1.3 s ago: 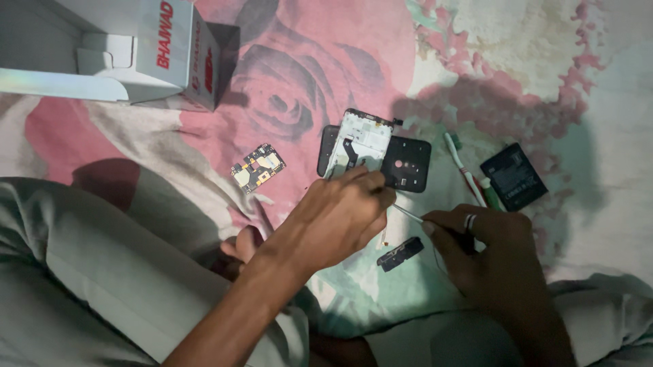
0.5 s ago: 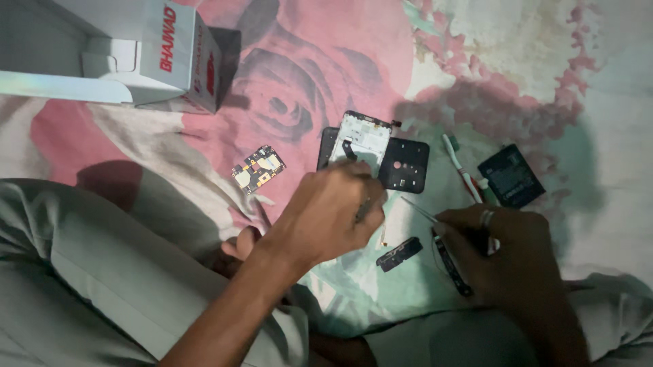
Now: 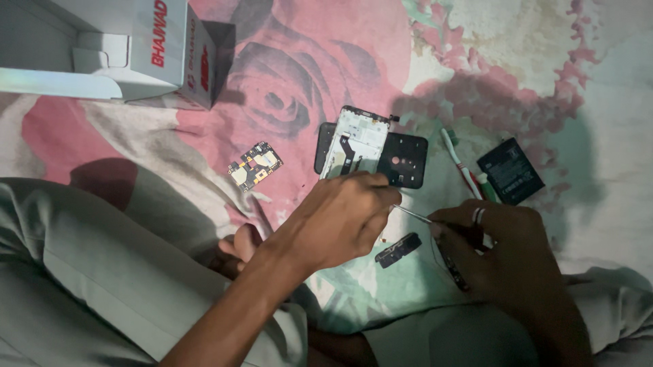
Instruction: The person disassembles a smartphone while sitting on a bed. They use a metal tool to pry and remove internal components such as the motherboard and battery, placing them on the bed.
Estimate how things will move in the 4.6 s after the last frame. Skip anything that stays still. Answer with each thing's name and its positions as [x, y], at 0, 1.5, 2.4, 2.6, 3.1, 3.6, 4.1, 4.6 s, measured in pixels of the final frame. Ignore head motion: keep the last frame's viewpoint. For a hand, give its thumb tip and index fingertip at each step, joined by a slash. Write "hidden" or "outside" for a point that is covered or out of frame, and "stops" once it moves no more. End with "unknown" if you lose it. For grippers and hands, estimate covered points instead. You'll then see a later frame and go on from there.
smartphone frame with white interior: [354, 156] [354, 156] [354, 156] [354, 156] [352, 167] [362, 169] [364, 151] [336, 158]
metal tweezers: [425, 219] [438, 228] [434, 214] [431, 218] [430, 216] [427, 193] [379, 217] [358, 227]
left hand: [377, 215]/[382, 213] [378, 212]/[372, 211] [376, 209]/[358, 200] [360, 178]/[324, 143] [360, 190]/[322, 136] [363, 172]/[366, 159] [355, 153]/[379, 128] [309, 114]/[372, 110]
right hand: [439, 231]/[435, 223] [440, 236]/[438, 218] [441, 233]/[439, 211] [441, 237]/[435, 218] [436, 225]/[435, 218] [431, 210]/[434, 198] [387, 250]/[380, 209] [378, 262]/[364, 224]

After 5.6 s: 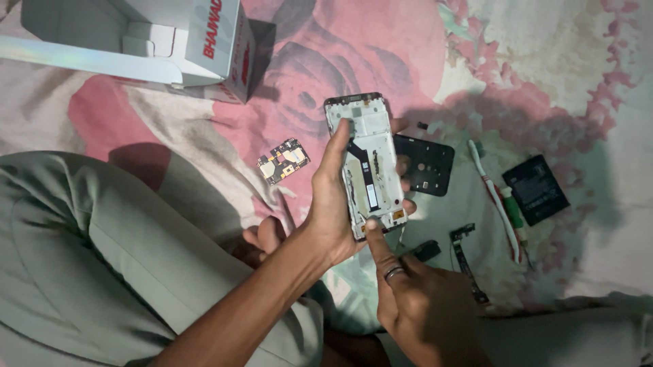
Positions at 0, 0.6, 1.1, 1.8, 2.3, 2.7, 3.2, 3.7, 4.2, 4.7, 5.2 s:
smartphone frame with white interior: [367, 166] [369, 167] [376, 171] [373, 170] [370, 173] [379, 181] [372, 176] [371, 177] [367, 175] [371, 177] [387, 181]
metal tweezers: [365, 222] [362, 221] [369, 219] [368, 221] [365, 219] [370, 220] [367, 222] [368, 222] [363, 219] [363, 219] [407, 238]
left hand: [340, 121]/[402, 125] [334, 120]/[404, 130] [327, 123]/[406, 142] [326, 123]/[409, 135] [326, 127]/[402, 136] [335, 135]/[411, 150] [323, 132]/[400, 141] [324, 132]/[400, 138] [324, 133]/[397, 139] [328, 132]/[402, 142] [344, 126]/[423, 148]
right hand: [385, 274]/[370, 223] [382, 267]/[367, 219] [382, 257]/[376, 219] [380, 261]/[372, 221] [377, 263]/[369, 221] [382, 258]/[374, 217] [380, 261]/[373, 221] [379, 265]/[370, 220] [375, 264]/[369, 219] [375, 262]/[368, 218] [400, 254]/[403, 226]

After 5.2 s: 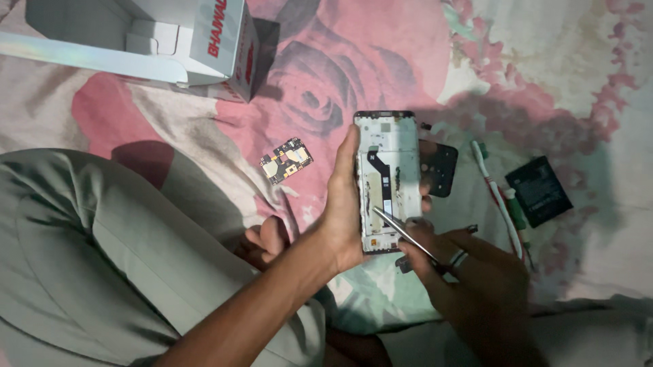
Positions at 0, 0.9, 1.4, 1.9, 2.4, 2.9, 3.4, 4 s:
smartphone frame with white interior: [390, 181] [390, 184] [383, 176] [378, 174] stops
metal tweezers: [409, 239] [395, 238] [393, 239] [379, 230] [374, 230] [372, 229] [377, 232] [377, 231]
left hand: [347, 125]/[426, 149] [351, 128]/[428, 154] [337, 125]/[417, 142] [334, 123]/[413, 137] [332, 126]/[404, 140] [336, 130]/[408, 146] [333, 131]/[408, 143] [328, 133]/[402, 144]
right hand: [402, 255]/[405, 226] [404, 265]/[404, 235] [396, 260]/[395, 228] [392, 267]/[383, 229] [387, 278]/[379, 235] [384, 274]/[379, 229] [388, 277]/[380, 235] [386, 271]/[379, 233]

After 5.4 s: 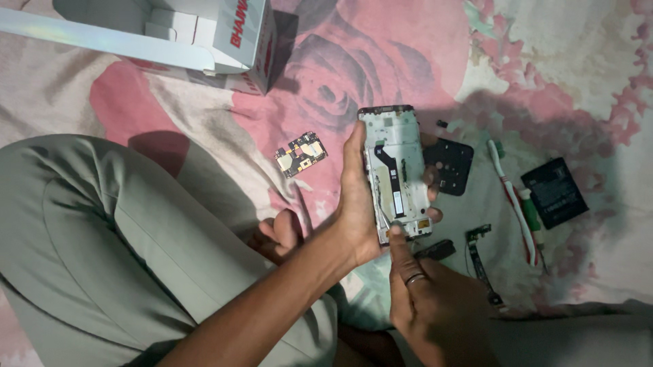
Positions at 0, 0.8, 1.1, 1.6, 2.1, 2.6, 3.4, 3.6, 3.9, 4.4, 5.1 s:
smartphone frame with white interior: [395, 173] [390, 173] [394, 173] [393, 176] [396, 180] [388, 174] [382, 170] [388, 174] [386, 171] [384, 172] [392, 174]
left hand: [354, 121]/[429, 141] [347, 124]/[416, 145] [351, 120]/[429, 137] [354, 125]/[426, 143] [354, 128]/[428, 146] [343, 129]/[416, 144] [340, 124]/[414, 137] [344, 126]/[414, 142] [342, 124]/[416, 139] [343, 122]/[416, 138] [350, 125]/[419, 144]
right hand: [396, 267]/[391, 228] [392, 259]/[394, 219] [403, 253]/[404, 221] [398, 262]/[393, 229] [395, 260]/[392, 224] [393, 260]/[388, 225] [391, 258]/[386, 224] [391, 257]/[385, 222] [391, 253]/[385, 220] [388, 256]/[382, 221] [395, 250]/[387, 216]

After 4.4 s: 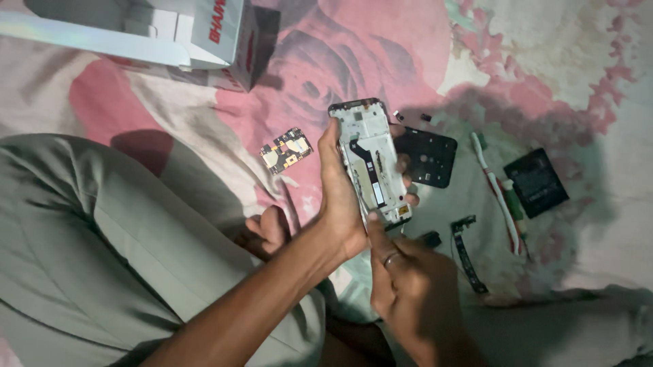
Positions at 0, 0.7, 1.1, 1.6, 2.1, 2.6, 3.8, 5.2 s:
smartphone frame with white interior: [370, 166] [378, 168] [377, 168] [375, 165] [383, 170] [387, 174] [392, 175] [386, 169]
metal tweezers: [367, 212] [373, 207] [373, 207] [370, 214] [377, 202] stops
left hand: [328, 118]/[401, 132] [336, 121]/[404, 138] [333, 120]/[400, 140] [334, 119]/[403, 140] [346, 120]/[417, 141] [354, 121]/[425, 148] [357, 122]/[430, 152] [349, 115]/[425, 141]
right hand: [376, 249]/[369, 215] [383, 243]/[374, 210] [381, 246]/[376, 213] [379, 247]/[374, 212] [384, 238]/[379, 206] [387, 236]/[382, 203] [390, 238]/[386, 207] [387, 245]/[382, 213]

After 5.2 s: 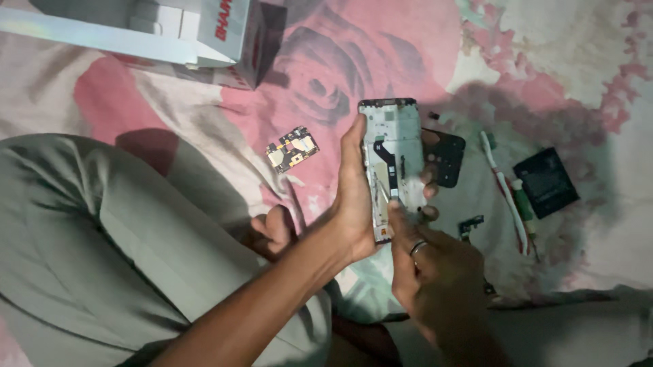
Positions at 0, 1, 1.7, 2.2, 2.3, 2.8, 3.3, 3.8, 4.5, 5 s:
smartphone frame with white interior: [393, 168] [385, 162] [377, 152] [358, 149] [357, 150] [355, 148] [357, 151] [354, 145] [344, 145] [349, 143]
metal tweezers: [388, 201] [379, 207] [382, 221] [376, 213] [374, 215] [375, 215] [372, 215] stops
left hand: [356, 113]/[432, 140] [343, 108]/[420, 130] [334, 104]/[406, 127] [309, 117]/[387, 113] [307, 117]/[384, 111] [304, 116]/[381, 111] [303, 118]/[383, 114] [303, 117]/[382, 111] [295, 122]/[366, 112] [299, 121]/[371, 111]
right hand: [394, 244]/[388, 213] [388, 251]/[381, 215] [389, 257]/[383, 227] [386, 254]/[382, 222] [385, 254]/[380, 221] [384, 255]/[378, 221] [384, 256]/[379, 222] [384, 251]/[379, 223] stops

